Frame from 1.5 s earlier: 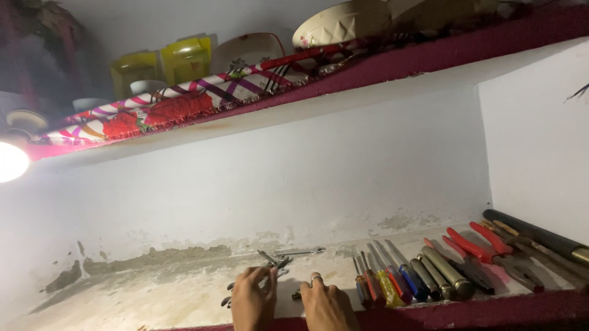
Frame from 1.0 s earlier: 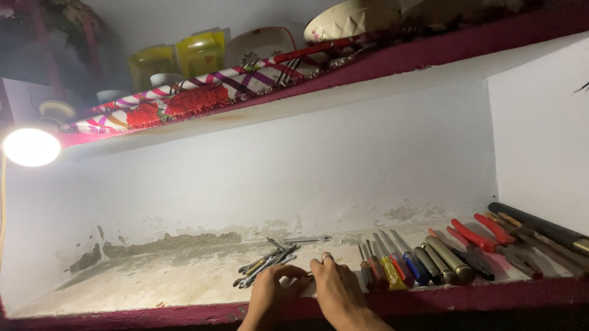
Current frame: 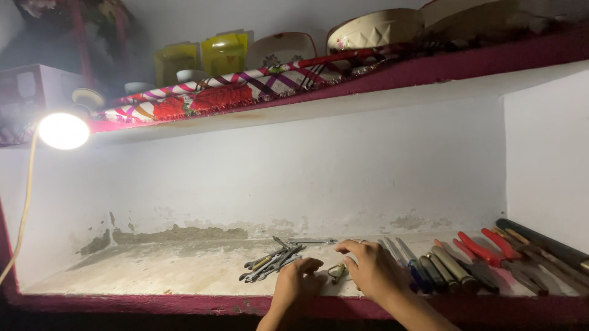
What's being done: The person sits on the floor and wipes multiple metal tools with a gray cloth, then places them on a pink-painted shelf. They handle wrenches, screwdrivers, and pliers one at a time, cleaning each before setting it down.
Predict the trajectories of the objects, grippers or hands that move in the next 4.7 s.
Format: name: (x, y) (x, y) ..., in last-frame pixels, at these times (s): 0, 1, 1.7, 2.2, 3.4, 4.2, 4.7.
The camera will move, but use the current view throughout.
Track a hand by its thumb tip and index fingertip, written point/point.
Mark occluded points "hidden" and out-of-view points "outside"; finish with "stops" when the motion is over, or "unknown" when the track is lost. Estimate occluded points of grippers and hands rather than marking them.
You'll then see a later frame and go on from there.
metal linchpin with ring: (337, 272) (338, 252) (423, 230) (429, 235) (357, 281) stops
left hand: (323, 279)/(321, 266) (343, 263)/(339, 257) (428, 243)/(418, 234) (430, 252)/(419, 227) (326, 278)/(325, 276) (350, 293)/(346, 288) (349, 292)/(347, 280)
right hand: (344, 259)/(338, 249) (412, 220)/(407, 218) (450, 220)/(444, 224) (447, 238)/(437, 234) (365, 259)/(368, 256) (361, 290)/(365, 282) (365, 285)/(365, 280)

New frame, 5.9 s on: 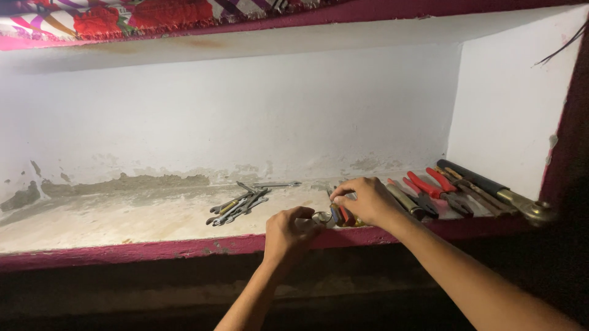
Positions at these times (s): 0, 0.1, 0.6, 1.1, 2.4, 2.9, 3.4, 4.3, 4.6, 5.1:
metal linchpin with ring: hidden hidden hidden hidden (230, 198) (241, 194) (251, 191) (263, 186) (254, 189) (250, 185)
bunch of dark wrenches: (229, 206) (229, 206) (229, 206) (229, 206) (194, 199) (198, 190) (225, 192) (224, 184) (198, 182) (143, 195)
bunch of silver wrenches: (243, 207) (243, 207) (243, 207) (243, 207) (243, 207) (243, 207) (243, 207) (243, 207) (243, 207) (232, 184)
left hand: (320, 226)/(311, 213) (319, 227)/(311, 213) (306, 229)/(299, 208) (220, 207)/(221, 196) (206, 205)/(206, 204) (208, 201)/(208, 202) (240, 213)/(233, 207) (231, 206)/(222, 203) (226, 202)/(220, 199) (227, 205)/(219, 195)
right hand: (336, 200)/(334, 197) (336, 200)/(334, 197) (330, 201)/(329, 197) (293, 205)/(290, 197) (237, 202)/(237, 193) (241, 188)/(245, 194) (262, 181)/(258, 194) (268, 192)/(273, 184) (256, 192)/(257, 184) (248, 193)/(250, 186)

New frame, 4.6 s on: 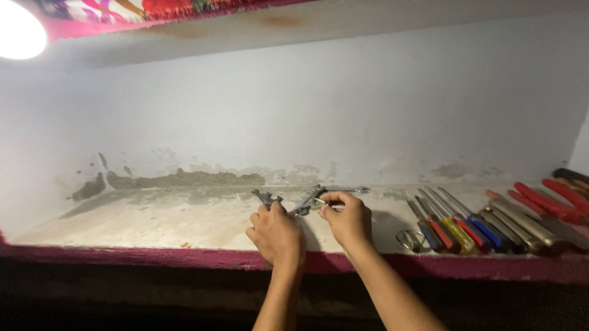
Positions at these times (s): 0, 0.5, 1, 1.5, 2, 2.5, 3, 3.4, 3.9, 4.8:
metal linchpin with ring: (321, 203) (323, 198) (306, 194) (310, 200) (334, 212) (350, 224) (358, 253) (360, 255) (361, 252) (365, 252)
bunch of dark wrenches: (268, 200) (247, 225) stops
bunch of silver wrenches: (306, 203) (298, 196) (291, 203) (283, 213) (272, 224) stops
left hand: (290, 217)/(283, 213) (292, 221)/(283, 208) (287, 212)/(287, 194) (298, 207)/(296, 196) (317, 213)/(321, 202) (344, 245)/(340, 214) (353, 265)/(348, 243) (354, 270)/(347, 247) (357, 268)/(349, 245) (359, 269)/(350, 236)
right hand: (325, 206)/(325, 197) (315, 208)/(317, 199) (303, 207)/(304, 196) (308, 223)/(316, 185) (336, 232)/(333, 194) (355, 244)/(352, 212) (385, 239)/(382, 216) (396, 212)/(396, 206) (388, 220)/(387, 214) (382, 220)/(382, 214)

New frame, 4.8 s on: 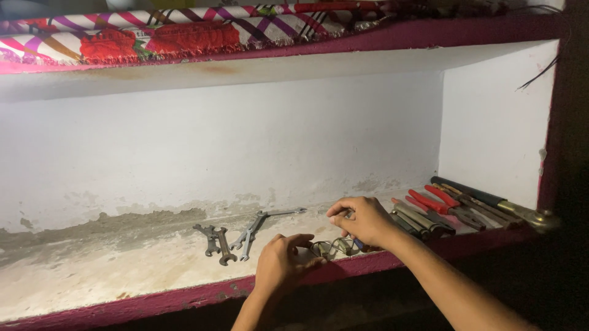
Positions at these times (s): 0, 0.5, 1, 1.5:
bunch of dark wrenches: (216, 242) (216, 242) (216, 242) (204, 247)
left hand: (323, 262)/(311, 237) (323, 264)/(309, 236) (268, 240)/(267, 233) (226, 262)/(216, 259)
right hand: (334, 220)/(332, 216) (331, 221)/(330, 217) (305, 224)/(303, 220) (253, 253)/(253, 237)

